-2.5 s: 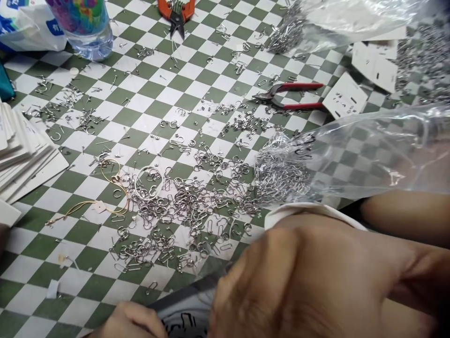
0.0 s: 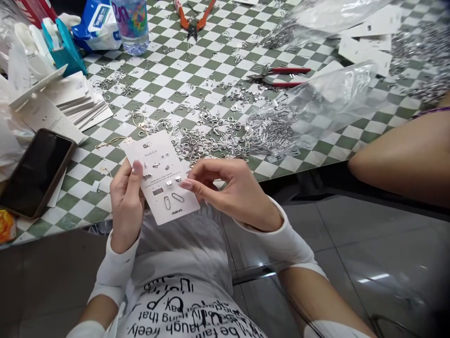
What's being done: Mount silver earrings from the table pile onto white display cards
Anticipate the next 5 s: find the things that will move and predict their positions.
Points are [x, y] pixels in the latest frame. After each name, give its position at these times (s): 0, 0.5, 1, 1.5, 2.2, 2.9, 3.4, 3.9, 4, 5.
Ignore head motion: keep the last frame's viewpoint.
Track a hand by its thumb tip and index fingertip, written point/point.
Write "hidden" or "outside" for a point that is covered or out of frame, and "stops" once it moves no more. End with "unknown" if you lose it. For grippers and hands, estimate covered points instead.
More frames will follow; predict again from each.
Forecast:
white earring display card: [161, 177] [166, 176] [158, 168] [140, 168] [117, 169] [116, 171] [116, 171] [130, 163] [133, 161] [142, 122]
small silver hoop earring: hidden hidden hidden hidden hidden hidden [185, 105] [204, 105] [199, 106] [161, 153]
left hand: [139, 161]/[150, 166] [176, 178]/[158, 157] [168, 175]/[150, 155] unknown
right hand: [176, 193]/[192, 192] [177, 193]/[193, 189] [172, 201]/[187, 185] [208, 158]/[209, 154] [188, 145]/[193, 145] [193, 102]/[194, 97] [187, 107]/[187, 105] [204, 106]/[203, 104] [199, 110]/[197, 109] [164, 149]/[163, 136]

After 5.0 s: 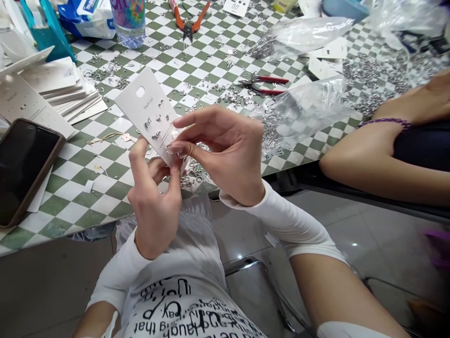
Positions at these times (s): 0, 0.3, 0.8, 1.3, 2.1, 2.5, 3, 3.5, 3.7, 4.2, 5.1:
white earring display card: [150, 115] [153, 121] [144, 115] [152, 108] [151, 113] [146, 117] [164, 119] [147, 160] [152, 165] [162, 164] [139, 158]
small silver hoop earring: [171, 148] [168, 142] [173, 135] [173, 131] [168, 135] [163, 137] [168, 145] [168, 172] [170, 172] [174, 174] hidden
left hand: [176, 161]/[154, 136] [179, 162]/[158, 141] [174, 141]/[149, 130] [175, 148]/[158, 131] [178, 151]/[160, 132] [175, 149]/[152, 137] [169, 142]/[144, 136] [160, 169]/[169, 155] [159, 166]/[171, 155] [170, 169]/[171, 147] [130, 149]/[123, 160]
right hand: [173, 143]/[174, 130] [182, 141]/[169, 145] [179, 137]/[174, 137] [182, 132]/[174, 130] [175, 133]/[170, 134] [181, 134]/[163, 127] [220, 126]/[224, 106] [182, 178]/[186, 173] [180, 178]/[186, 170] [179, 175]/[182, 172] [190, 101]/[193, 96]

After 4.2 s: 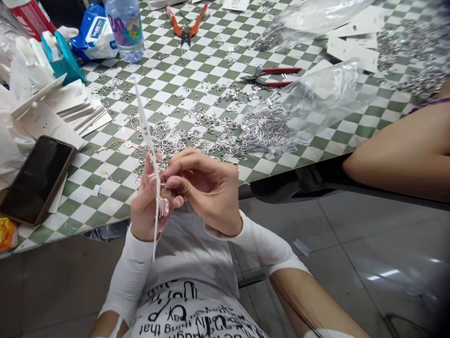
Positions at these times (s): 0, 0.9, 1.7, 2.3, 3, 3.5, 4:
white earring display card: [153, 169] [135, 164] [116, 160] [117, 159] [98, 165] [86, 180] [73, 198]
left hand: [157, 174]/[163, 153] [125, 157]/[122, 167] [105, 158]/[110, 173] [109, 158]/[110, 178] [87, 169]/[98, 171] unknown
right hand: [164, 179]/[165, 176] [187, 106]/[189, 101] [184, 137]/[188, 134] [181, 136]/[190, 129] [174, 140]/[163, 135] [178, 160]/[161, 124] [178, 159]/[158, 137]

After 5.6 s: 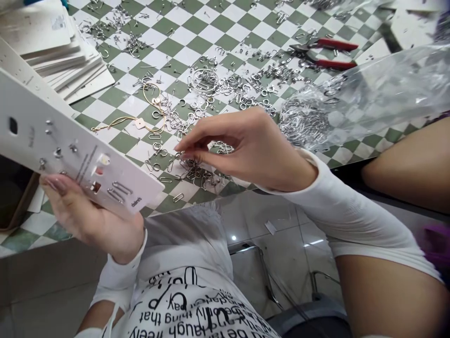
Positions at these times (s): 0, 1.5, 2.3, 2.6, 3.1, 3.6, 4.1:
white earring display card: [74, 152] [132, 127] [125, 125] [127, 122] [138, 122] [135, 124] [133, 125]
small silver hoop earring: [178, 153] [165, 150] [153, 157] [164, 161] [167, 152] [161, 151] [163, 147]
left hand: [67, 174]/[82, 146] [153, 153]/[134, 152] [149, 153]/[133, 153] [147, 154]/[135, 160] [154, 154]/[144, 161] [155, 155]/[145, 156] [152, 156]/[143, 160]
right hand: [190, 154]/[181, 158] [174, 146]/[166, 154] [170, 142]/[155, 158] [179, 147]/[169, 156] [175, 153]/[175, 142] [164, 146]/[166, 149] [171, 146]/[170, 150]

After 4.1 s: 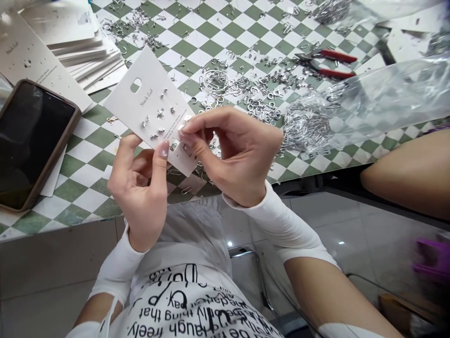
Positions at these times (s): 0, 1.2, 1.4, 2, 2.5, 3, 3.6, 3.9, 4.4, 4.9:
white earring display card: [155, 111] [152, 117] [152, 119] [144, 117] [152, 117] [193, 138] [177, 175] [184, 172] [226, 165] [306, 49]
small silver hoop earring: [179, 135] [170, 146] [170, 146] [164, 144] [166, 150] [192, 167] [203, 182] [206, 181] [226, 171] hidden
left hand: [170, 142]/[160, 146] [169, 145]/[159, 145] [169, 144]/[159, 145] [161, 145]/[153, 152] [160, 145]/[147, 152] [196, 161]/[168, 137] [200, 173]/[196, 162] [191, 169]/[194, 165] [226, 173]/[200, 150] [325, 131]/[277, 63]
right hand: [187, 135]/[187, 138] [172, 139]/[174, 141] [170, 135]/[174, 140] [174, 144]/[172, 152] [202, 134]/[203, 110] unknown

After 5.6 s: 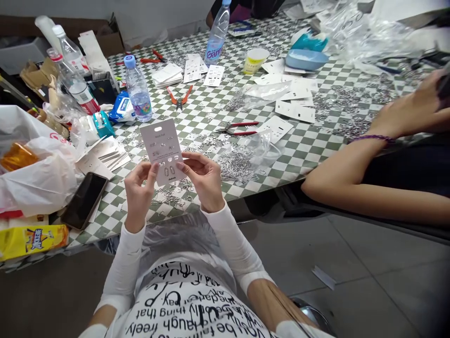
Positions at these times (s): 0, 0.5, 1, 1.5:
white earring display card: [163, 152] [167, 157] [176, 165] [141, 173]
left hand: [159, 165]/[160, 168] [168, 170]/[168, 173] [176, 180]/[175, 180] [145, 184]/[143, 194]
right hand: [174, 167]/[178, 155] [166, 161]/[173, 154] [175, 169]/[184, 166] [208, 159]/[207, 154]

